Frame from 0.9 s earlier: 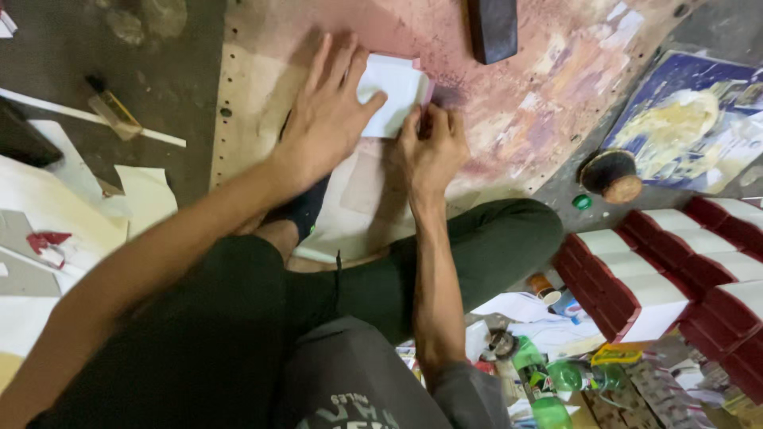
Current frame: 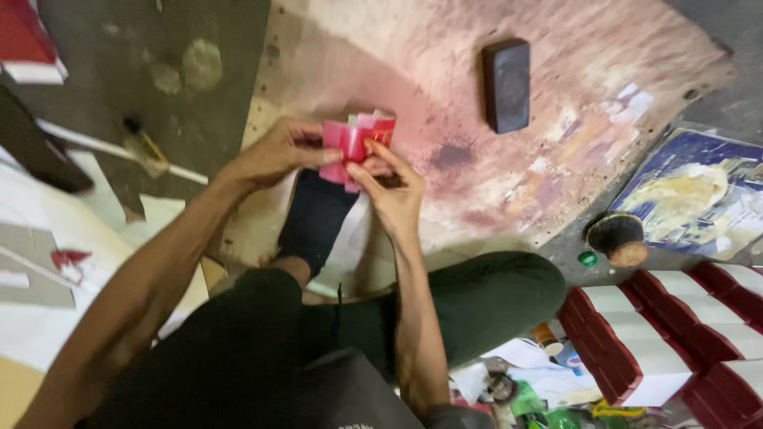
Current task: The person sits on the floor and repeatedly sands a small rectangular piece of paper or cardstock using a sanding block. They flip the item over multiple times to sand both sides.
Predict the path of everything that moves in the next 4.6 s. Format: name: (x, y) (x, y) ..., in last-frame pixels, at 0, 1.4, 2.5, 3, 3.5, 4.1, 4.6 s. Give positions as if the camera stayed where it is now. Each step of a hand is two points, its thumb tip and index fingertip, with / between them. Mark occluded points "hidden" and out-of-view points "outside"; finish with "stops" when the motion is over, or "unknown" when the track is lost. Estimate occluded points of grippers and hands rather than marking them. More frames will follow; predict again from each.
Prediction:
red and white cardstock piece: (359, 145) (392, 147) (391, 135) (389, 143) (389, 144) (395, 141) (386, 136)
dark sanding block: (507, 86) (507, 86) (507, 86) (507, 86) (507, 86) (456, 146) (424, 132)
left hand: (345, 158)/(356, 144) (404, 155)/(391, 140) (381, 149)/(382, 105) (362, 222)/(401, 172) (377, 213)/(407, 166) (381, 208)/(401, 158) (371, 205)/(389, 156)
right hand: (354, 176)/(372, 146) (535, 164)/(515, 164) (402, 158)/(411, 164) (489, 203)/(513, 191) (487, 113)/(514, 108) (450, 138)/(485, 125) (421, 142)/(454, 125)

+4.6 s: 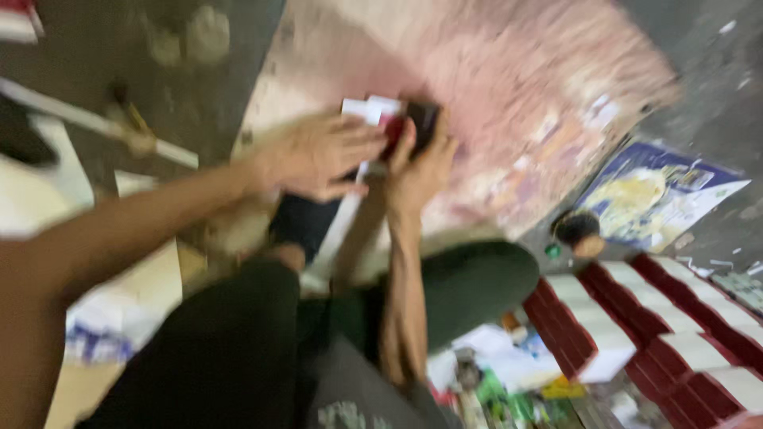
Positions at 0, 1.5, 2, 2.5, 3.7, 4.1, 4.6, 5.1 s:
red and white cardstock piece: (379, 129) outside outside outside hidden hidden hidden hidden
red and white cardstock piece: hidden hidden outside outside (345, 159) (396, 133) (375, 129) (386, 132)
dark sanding block: (418, 127) (501, 116) stops
right hand: (415, 137)/(447, 122) outside outside (440, 19)/outside (373, 181)/(392, 145) (409, 151)/(417, 149) (375, 153)/(380, 146) (379, 153)/(393, 130)

